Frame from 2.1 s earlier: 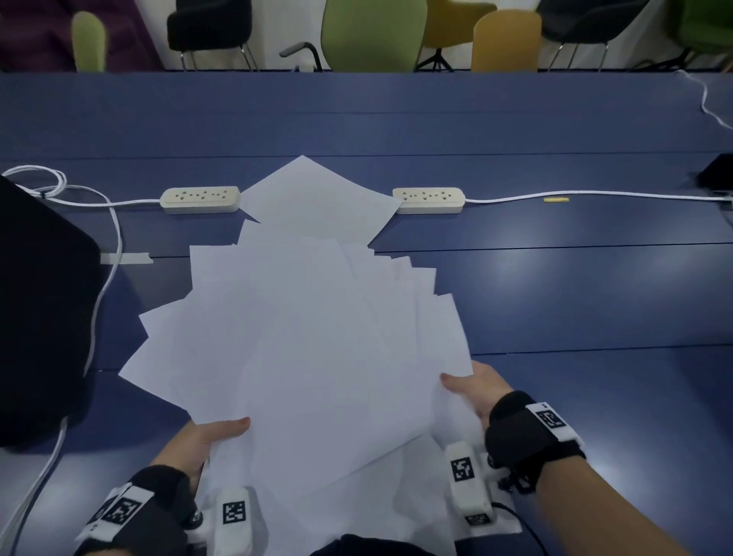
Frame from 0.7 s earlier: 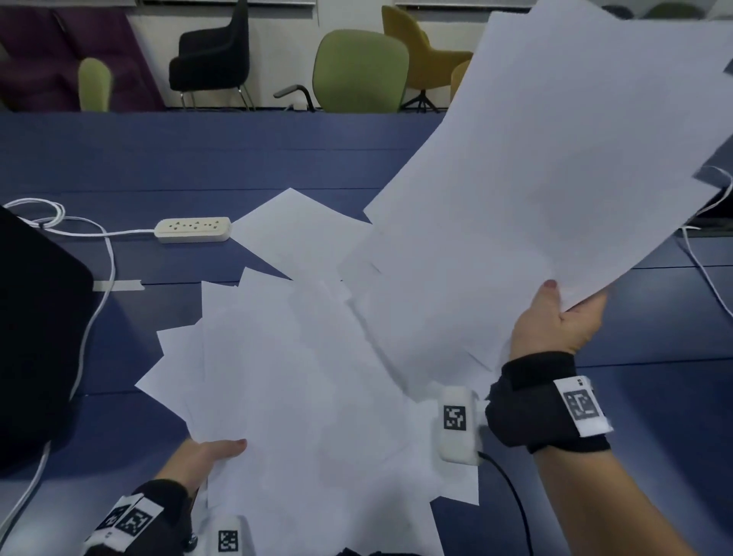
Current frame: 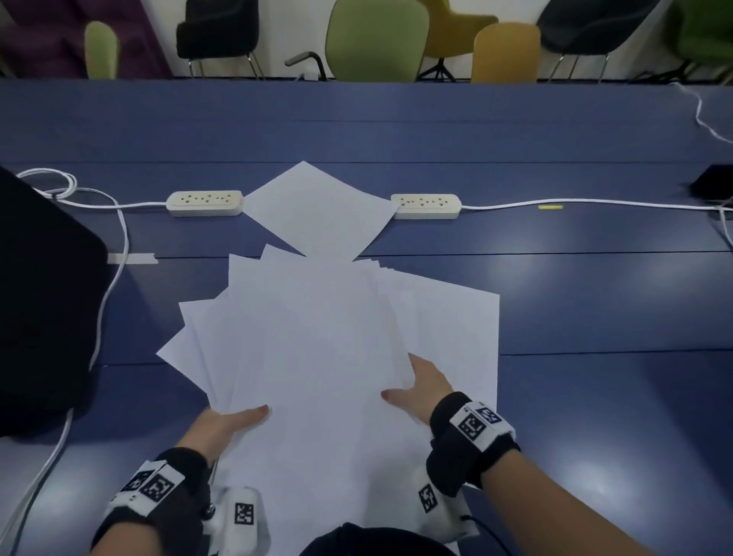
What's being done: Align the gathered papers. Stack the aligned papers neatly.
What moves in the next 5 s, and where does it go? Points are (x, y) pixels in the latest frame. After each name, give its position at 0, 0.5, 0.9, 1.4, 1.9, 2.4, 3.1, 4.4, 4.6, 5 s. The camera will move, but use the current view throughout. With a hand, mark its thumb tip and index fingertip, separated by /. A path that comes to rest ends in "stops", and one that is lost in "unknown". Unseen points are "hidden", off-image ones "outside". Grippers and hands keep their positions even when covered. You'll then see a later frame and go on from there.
stack of white papers: (309, 384) (272, 365) (254, 353) (246, 347) (290, 355) (303, 361) (317, 361) (375, 309) (393, 270) (402, 184)
loose white paper sheet: (317, 212) (317, 212) (311, 199) (330, 219) (428, 330) (437, 318) (424, 291) hidden hidden hidden
left hand: (275, 402)/(256, 403) (226, 411)/(223, 405) (206, 393)/(206, 390) (204, 385)/(204, 386) (236, 387)/(236, 395) (258, 396)/(253, 395) (265, 394)/(261, 399) (313, 399)/(318, 389) (324, 377)/(326, 360) (317, 277)/(299, 301)
right hand: (381, 388)/(385, 363) (412, 313)/(416, 295) (372, 235)/(365, 224) (384, 269)/(383, 260) (452, 404)/(450, 417) (450, 377)/(445, 348) (428, 358)/(441, 358) (456, 377)/(447, 338) (492, 348)/(475, 317) (507, 272)/(518, 264)

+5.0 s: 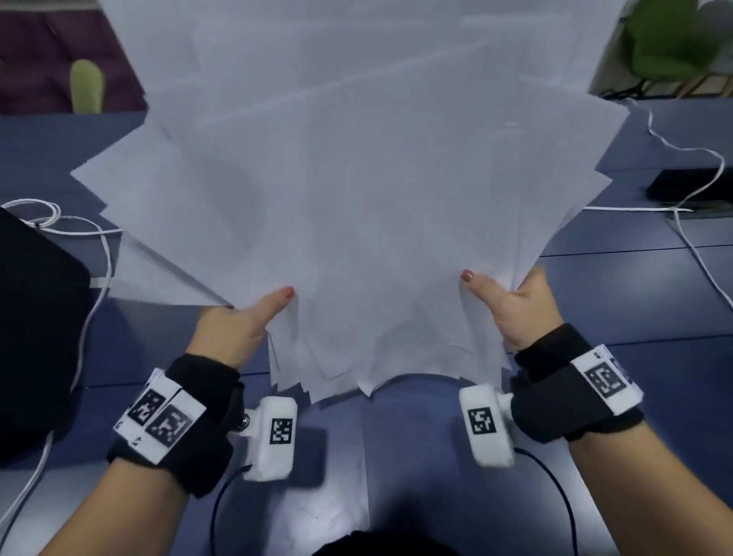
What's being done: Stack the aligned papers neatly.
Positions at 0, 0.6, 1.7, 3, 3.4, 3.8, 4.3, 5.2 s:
stack of white papers: (361, 195) (381, 206) (389, 243) (409, 208) (404, 258) (394, 261) (393, 304) (380, 257)
left hand: (288, 285)/(272, 308) (313, 315)/(297, 323) (308, 347)/(303, 320) (320, 309)/(298, 285) (311, 319)/(290, 296) (289, 324)/(279, 296) (292, 320)/(284, 310) (293, 308)/(279, 283)
right hand: (464, 272)/(471, 262) (459, 329)/(464, 320) (461, 339)/(470, 317) (477, 304)/(487, 297) (476, 316)/(492, 322) (591, 248)/(561, 235) (580, 222)/(536, 219) (457, 282)/(462, 264)

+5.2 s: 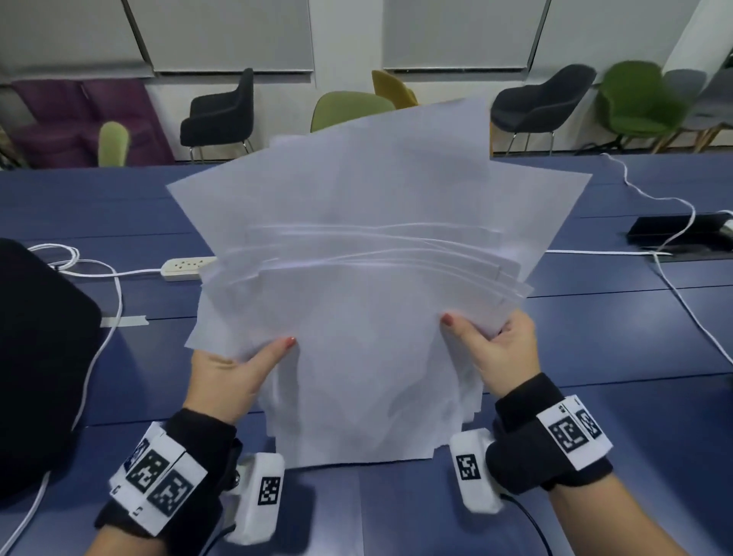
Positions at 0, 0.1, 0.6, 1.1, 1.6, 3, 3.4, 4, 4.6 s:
stack of white papers: (372, 298) (370, 281) (384, 279) (370, 222) (367, 262) (365, 280) (360, 259) (366, 268) (367, 323)
left hand: (292, 345)/(280, 322) (288, 332)/(277, 319) (317, 343)/(293, 365) (298, 301)/(291, 288) (303, 308)/(289, 285) (319, 309)/(301, 281) (312, 284)/(294, 253) (316, 331)/(318, 320) (320, 369)/(308, 346)
right hand: (443, 321)/(447, 304) (443, 330)/(449, 308) (459, 337)/(453, 324) (428, 299)/(434, 304) (418, 299)/(432, 284) (416, 310)/(424, 296) (408, 291)/(407, 279) (424, 342)/(423, 334) (438, 334)/(520, 269)

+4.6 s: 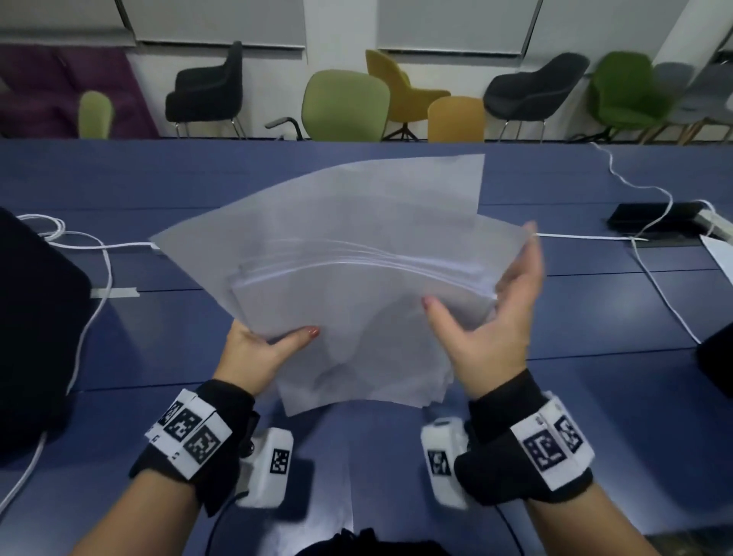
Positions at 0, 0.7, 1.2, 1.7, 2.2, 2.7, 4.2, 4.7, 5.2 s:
stack of white papers: (361, 287) (338, 324) (350, 320) (358, 331) (364, 323) (360, 318) (360, 325) (359, 344) (346, 326)
left hand: (314, 332)/(303, 309) (304, 332)/(293, 304) (304, 308)/(287, 272) (298, 305)/(242, 241) (285, 290)/(282, 232) (292, 295)/(280, 232) (268, 242)/(270, 242) (240, 262)/(268, 269) (214, 226)/(243, 277)
right hand: (427, 295)/(504, 236) (387, 288)/(401, 216) (403, 312)/(408, 290) (422, 309)/(505, 239) (446, 297)/(495, 230) (442, 298)/(456, 238) (472, 223)/(459, 272) (492, 264)/(442, 281) (399, 337)/(453, 238)

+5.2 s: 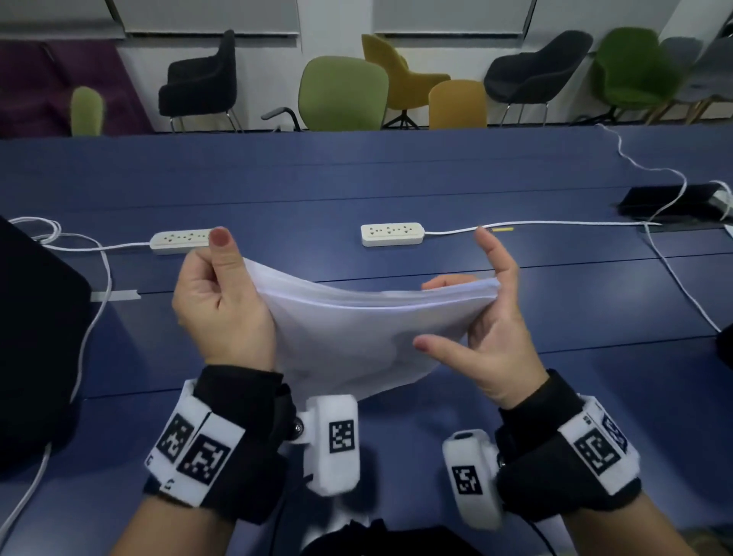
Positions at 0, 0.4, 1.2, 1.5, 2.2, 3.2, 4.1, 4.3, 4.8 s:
stack of white papers: (361, 332) (367, 320) (362, 328) (366, 313) (369, 319) (374, 312) (358, 260) (352, 273) (354, 273)
left hand: (213, 229)/(247, 283) (310, 351)/(284, 282) (323, 356)/(316, 339) (338, 368)/(326, 343) (301, 303)/(268, 235) (319, 349)/(333, 339) (241, 287)/(246, 258) (275, 291)/(265, 277) (279, 300)/(280, 290)
right hand: (419, 343)/(472, 233) (433, 312)/(433, 291) (411, 363)/(408, 354) (407, 361)/(416, 348) (433, 312)/(508, 237) (419, 345)/(420, 341) (441, 288)/(448, 281) (430, 286)/(425, 274) (427, 303)/(428, 294)

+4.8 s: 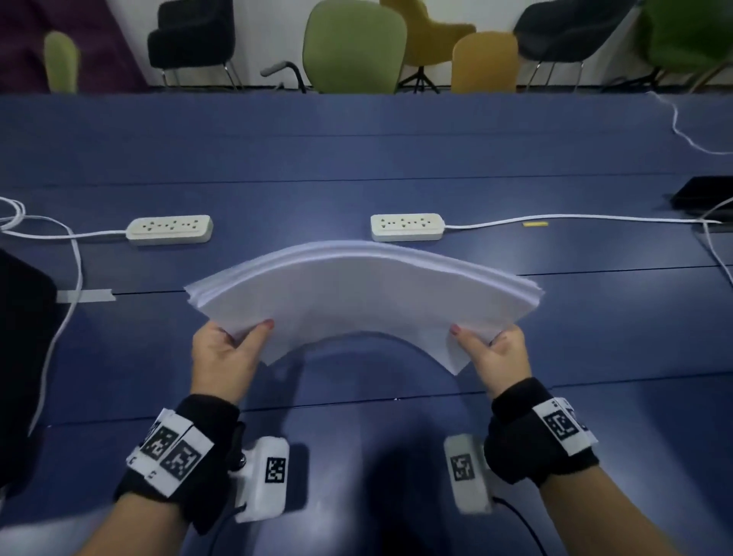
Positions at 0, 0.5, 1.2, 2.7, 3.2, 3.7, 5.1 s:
stack of white papers: (364, 292) (365, 309) (362, 311) (354, 307) (354, 296) (329, 281) (375, 288)
left hand: (272, 324)/(272, 313) (226, 267)/(245, 279) (232, 249)/(242, 275) (274, 326)/(260, 299) (269, 330)/(268, 317) (278, 347)/(288, 337) (307, 308)/(315, 288)
right hand: (452, 330)/(453, 321) (505, 263)/(479, 282) (489, 251)/(495, 297) (436, 324)/(440, 310) (433, 330)/(441, 323) (452, 290)/(522, 266) (425, 309)/(429, 290)

